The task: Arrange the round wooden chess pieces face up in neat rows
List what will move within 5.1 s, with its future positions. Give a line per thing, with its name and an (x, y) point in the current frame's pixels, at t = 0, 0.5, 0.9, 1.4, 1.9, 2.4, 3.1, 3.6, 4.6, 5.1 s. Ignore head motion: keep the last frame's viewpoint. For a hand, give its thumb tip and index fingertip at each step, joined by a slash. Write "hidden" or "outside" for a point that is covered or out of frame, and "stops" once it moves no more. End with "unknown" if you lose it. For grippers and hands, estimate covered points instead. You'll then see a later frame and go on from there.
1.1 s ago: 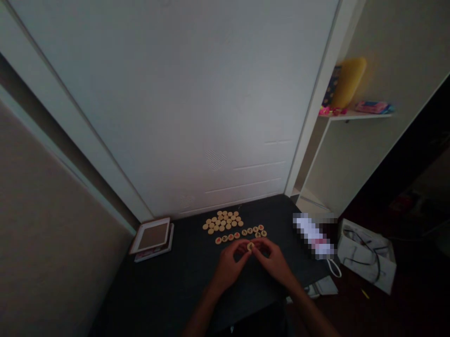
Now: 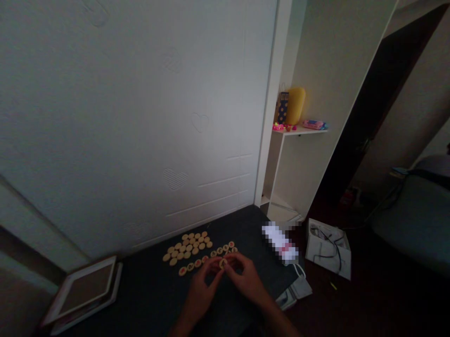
round wooden chess piece: (223, 264) (208, 271) (206, 273) (211, 271) (218, 268) (220, 265) (221, 259) stops
left hand: (223, 269)/(224, 261) (209, 276)/(210, 268) (206, 277)/(208, 270) (210, 277)/(213, 267) (219, 272)/(222, 267) (217, 272)/(221, 266) (219, 265)/(222, 261) (216, 264)/(221, 261) (180, 297)/(185, 292) (178, 298)/(183, 292)
right hand: (225, 265)/(223, 259) (209, 272)/(208, 267) (207, 272)/(206, 269) (211, 271)/(212, 267) (221, 266)/(219, 267) (232, 263)/(229, 259) (234, 264)/(228, 258) (234, 264)/(228, 257) (207, 283)/(205, 286) (205, 284)/(204, 287)

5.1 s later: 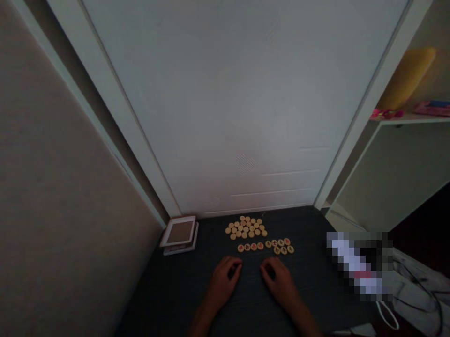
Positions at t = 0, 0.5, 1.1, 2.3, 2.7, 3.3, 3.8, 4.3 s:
round wooden chess piece: (228, 231) (228, 230) (224, 236) (260, 267) (260, 267) (258, 262) stops
left hand: (240, 268)/(244, 265) (229, 240)/(233, 230) (224, 243)/(227, 239) (261, 269)/(260, 265) (259, 265)/(259, 265) (259, 265)/(258, 262) (260, 265)/(256, 264) (257, 262)/(257, 257)
right hand: (263, 267)/(262, 269) (272, 262)/(269, 258) (273, 262)/(271, 257) (263, 272)/(258, 266) (259, 273)/(258, 264) (262, 273)/(257, 260) (262, 274)/(255, 264) (271, 263)/(266, 255)

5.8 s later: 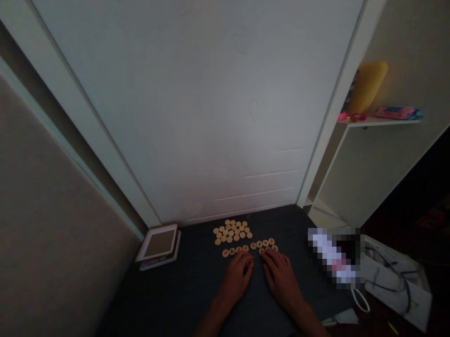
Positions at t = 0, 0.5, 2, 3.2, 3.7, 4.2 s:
left hand: (251, 264)/(257, 262) (249, 270)/(256, 264) (252, 262)/(260, 256) (238, 231)/(239, 232) (240, 229)/(239, 232) (240, 231)/(240, 227)

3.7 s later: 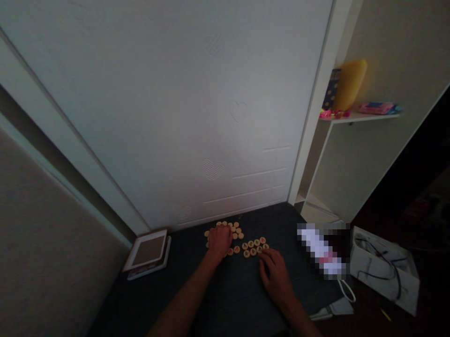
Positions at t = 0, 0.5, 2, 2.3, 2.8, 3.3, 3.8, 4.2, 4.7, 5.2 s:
round wooden chess piece: hidden (231, 231) (229, 273) (230, 275) (231, 271) stops
left hand: (230, 231)/(230, 233) (230, 233)/(230, 229) (230, 272)/(232, 270) (231, 272)/(231, 273) (230, 272)/(233, 268) (230, 272)/(233, 267) (231, 273)/(233, 265) (232, 274)/(233, 266) (234, 280)/(236, 272) (233, 275)/(235, 269)
right hand: (263, 263)/(258, 255) (264, 262)/(258, 256) (233, 281)/(228, 269) (232, 282)/(227, 272) (233, 279)/(229, 266) (234, 276)/(230, 265) (235, 274)/(230, 265) (233, 273)/(231, 268) (233, 273)/(236, 275) (233, 271)/(233, 272)

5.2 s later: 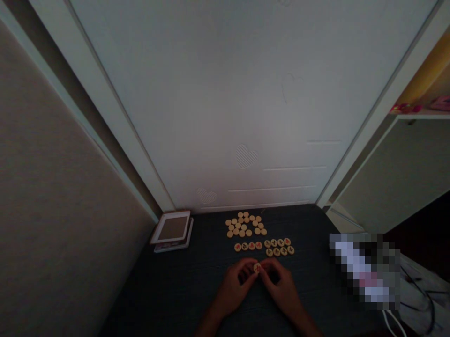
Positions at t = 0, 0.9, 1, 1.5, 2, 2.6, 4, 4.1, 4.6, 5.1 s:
round wooden chess piece: (257, 268) (257, 268) (257, 268) (256, 271) (257, 268) (258, 268) (259, 268) (259, 267) (262, 269) (263, 259)
right hand: (260, 269)/(258, 268) (260, 268)/(258, 269) (259, 269)/(258, 268) (259, 269)/(259, 271) (260, 268)/(258, 268) (258, 269)/(258, 269) (273, 263)/(268, 262) (275, 263)/(269, 263) (272, 267)/(266, 263) (277, 274)/(269, 259)

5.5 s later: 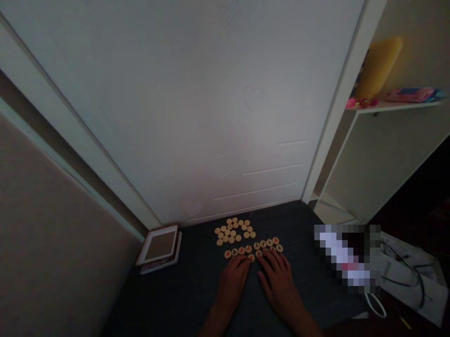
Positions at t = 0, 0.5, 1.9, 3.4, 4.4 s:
round wooden chess piece: (244, 227) (244, 227) (244, 227) (246, 270) (245, 273)
left hand: (248, 266)/(255, 262) (247, 265)/(254, 259) (245, 231)/(248, 232) (245, 274)/(246, 272) (243, 273)/(245, 273)
right hand: (263, 274)/(257, 257) (263, 274)/(257, 258) (270, 273)/(264, 269) (262, 278)/(256, 274) (244, 280)/(243, 271)

